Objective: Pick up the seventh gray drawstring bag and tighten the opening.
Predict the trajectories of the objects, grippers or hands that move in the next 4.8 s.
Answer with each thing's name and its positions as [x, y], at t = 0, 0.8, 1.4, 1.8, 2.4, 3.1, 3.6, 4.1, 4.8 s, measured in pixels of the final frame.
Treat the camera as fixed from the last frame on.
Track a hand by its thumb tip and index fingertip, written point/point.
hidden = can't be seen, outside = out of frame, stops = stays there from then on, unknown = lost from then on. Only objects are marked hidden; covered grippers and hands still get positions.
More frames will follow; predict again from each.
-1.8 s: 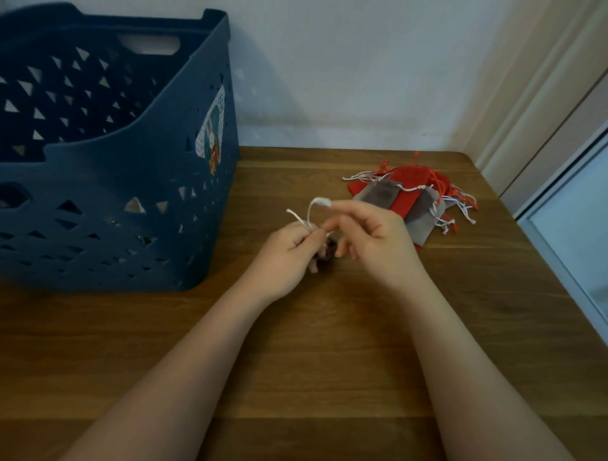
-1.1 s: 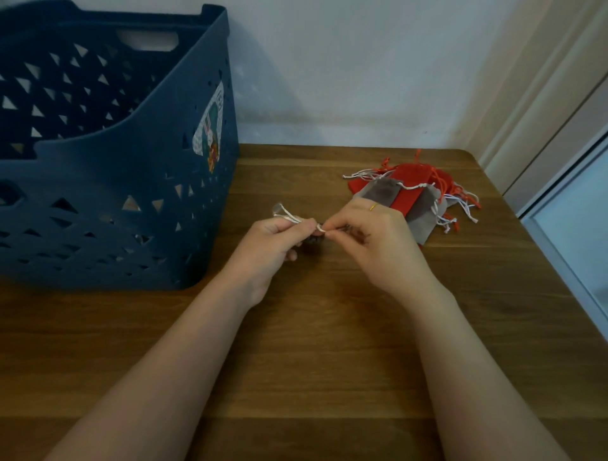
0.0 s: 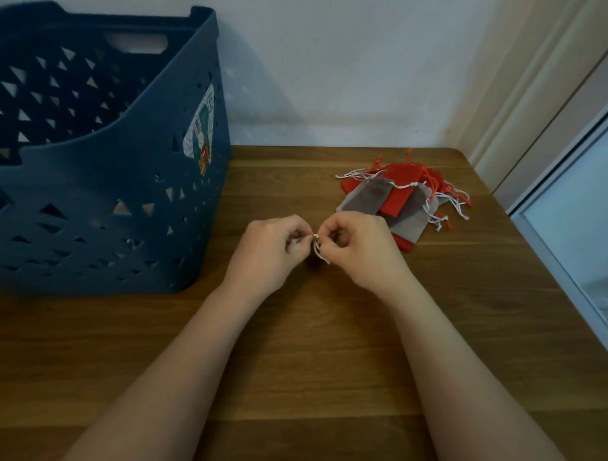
gray drawstring bag: [317, 249] [315, 248] [324, 227] [322, 248] [322, 247] [322, 237] [331, 250] [315, 224] [326, 240]
left hand: [313, 234]/[319, 229] [309, 235]/[313, 225] [306, 224]/[304, 225] [296, 205]/[298, 236] [324, 227]/[328, 217] [309, 219]/[313, 234] [330, 236]/[342, 242] [312, 222]/[322, 242] [319, 228]/[328, 233]
right hand: [315, 238]/[311, 236] [318, 227]/[316, 230] [357, 191]/[357, 207] [319, 221]/[307, 227] [321, 215]/[309, 225] [337, 207]/[340, 200] [314, 218]/[310, 213] [318, 221]/[306, 203] [318, 219]/[314, 220]

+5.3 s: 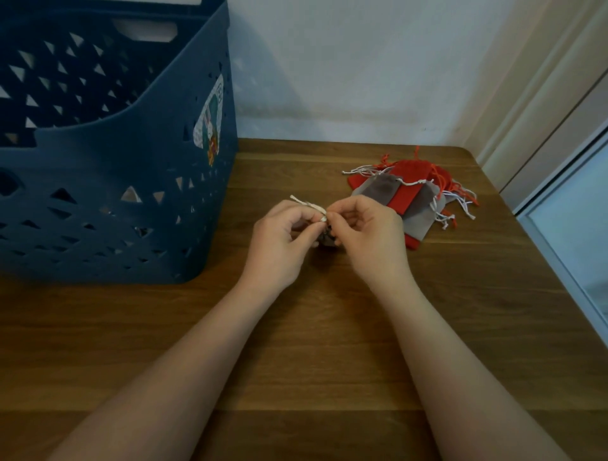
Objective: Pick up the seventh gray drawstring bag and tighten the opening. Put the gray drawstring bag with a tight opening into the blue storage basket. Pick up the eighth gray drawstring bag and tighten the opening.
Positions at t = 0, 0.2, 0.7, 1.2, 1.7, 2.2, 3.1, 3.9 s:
gray drawstring bag: [326, 238] [323, 235] [330, 248] [328, 253] [340, 247] [324, 225] hidden hidden
left hand: [324, 224]/[331, 216] [317, 219]/[324, 213] [318, 220]/[328, 212] [321, 223]/[323, 221] [316, 215]/[319, 222] [297, 188]/[303, 205] [5, 8]/[33, 27] [316, 191]/[320, 179]
right hand: [328, 213]/[324, 209] [323, 215]/[315, 207] [327, 220]/[317, 226] [327, 224]/[314, 222] [349, 220]/[353, 214] [334, 203]/[339, 194] [78, 92]/[67, 56] [382, 201]/[394, 174]

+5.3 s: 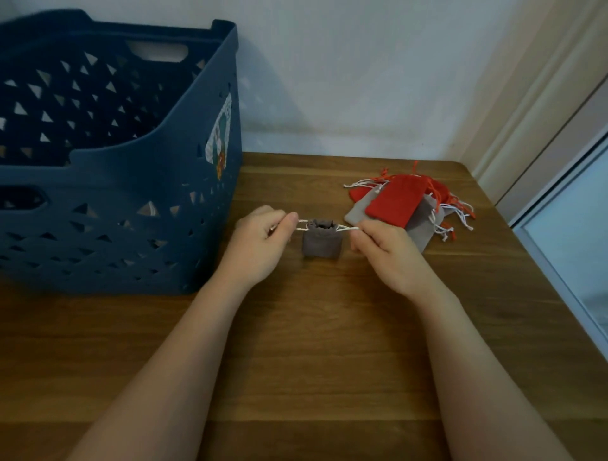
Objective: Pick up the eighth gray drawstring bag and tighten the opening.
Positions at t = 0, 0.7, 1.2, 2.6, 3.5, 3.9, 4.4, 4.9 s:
gray drawstring bag: [322, 241] [332, 258] [321, 278] [326, 291] [338, 277] [322, 285] [338, 280] [341, 275]
left hand: [294, 211]/[290, 241] [287, 201]/[300, 214] [310, 199]/[325, 215] [303, 205]/[322, 210] [323, 230]/[332, 224] [312, 225]/[322, 217] [336, 236]/[345, 247] [324, 229]/[330, 249]
right hand: [349, 230]/[350, 251] [373, 198]/[366, 214] [318, 232]/[307, 238] [318, 247]/[313, 254] [344, 228]/[329, 218] [321, 250]/[309, 247] [337, 224]/[325, 224] [342, 221]/[332, 207]

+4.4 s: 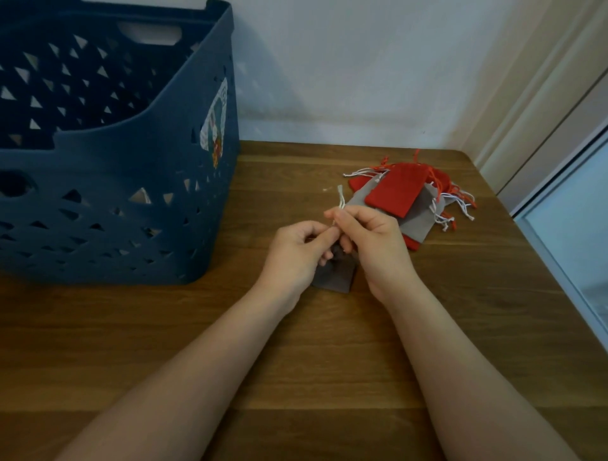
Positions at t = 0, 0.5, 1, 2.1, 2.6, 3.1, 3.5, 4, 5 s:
gray drawstring bag: [336, 270] [340, 264] [337, 284] [343, 229] [340, 232] [330, 240] [333, 252] [328, 252] [343, 259]
left hand: [335, 225]/[344, 236] [323, 218]/[329, 239] [339, 236]/[341, 255] [325, 223]/[334, 235] [326, 230]/[332, 227] [317, 224]/[313, 223] [326, 222]/[320, 222] [325, 219]/[321, 220] [327, 214]/[329, 216]
right hand: [336, 213]/[323, 213] [341, 210]/[330, 196] [329, 218]/[323, 183] [328, 233]/[326, 236] [330, 232]/[325, 222] [331, 224]/[323, 225] [334, 221]/[321, 221] [332, 224]/[325, 225] [333, 220]/[322, 208]

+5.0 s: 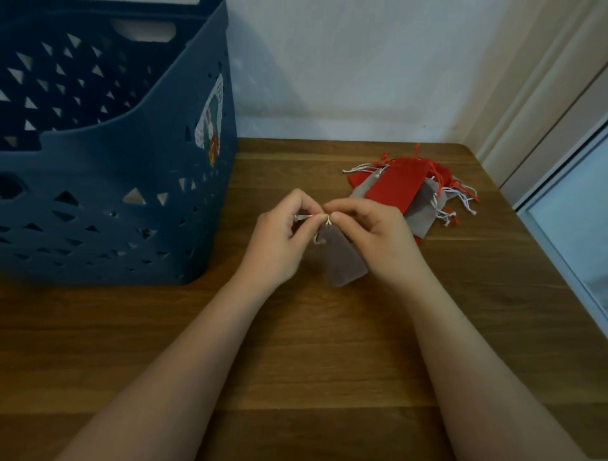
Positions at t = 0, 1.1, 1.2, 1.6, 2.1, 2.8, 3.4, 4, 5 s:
gray drawstring bag: [343, 257] [311, 249] [312, 251] [314, 254] [320, 245] [322, 224] [323, 231] [337, 254] [330, 234]
left hand: [326, 211]/[328, 213] [315, 201]/[320, 211] [318, 202]/[323, 214] [319, 211]/[325, 220] [311, 204]/[319, 225] [329, 218]/[334, 204] [317, 205]/[329, 218] [337, 226]/[351, 239] [322, 212]/[334, 229]
right hand: [332, 217]/[321, 205] [338, 206]/[336, 210] [338, 208]/[342, 214] [355, 196]/[360, 220] [345, 201]/[326, 211] [334, 207]/[323, 214] [341, 207]/[322, 188] [321, 214]/[335, 163] [328, 222]/[319, 197]

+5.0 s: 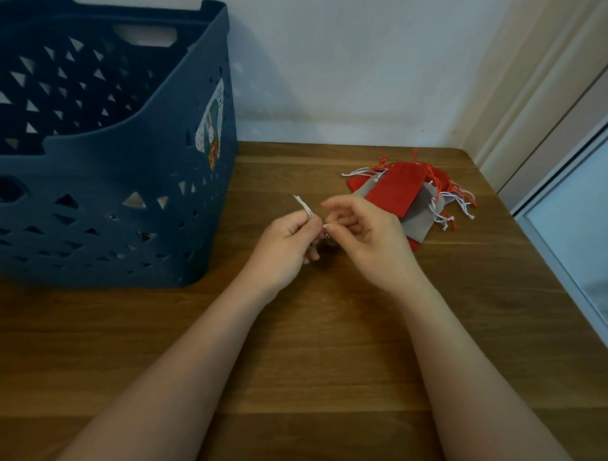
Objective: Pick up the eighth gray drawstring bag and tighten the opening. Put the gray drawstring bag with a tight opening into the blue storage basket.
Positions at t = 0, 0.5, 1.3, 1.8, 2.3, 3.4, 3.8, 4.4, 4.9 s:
gray drawstring bag: [329, 238] [328, 244] [325, 235] [327, 241] [330, 242] [309, 190] [86, 0] hidden hidden
left hand: [321, 215]/[333, 233] [319, 218]/[332, 234] [315, 217]/[321, 209] [325, 224]/[331, 216] [314, 224]/[316, 228] [288, 167]/[295, 189] outside [278, 151]/[285, 149] [333, 185]/[339, 183]
right hand: [327, 225]/[318, 201] [318, 231]/[319, 228] [326, 217]/[317, 210] [331, 222]/[319, 229] [332, 229]/[331, 216] [296, 200]/[303, 168] outside [344, 164]/[316, 152] [414, 177]/[431, 160]

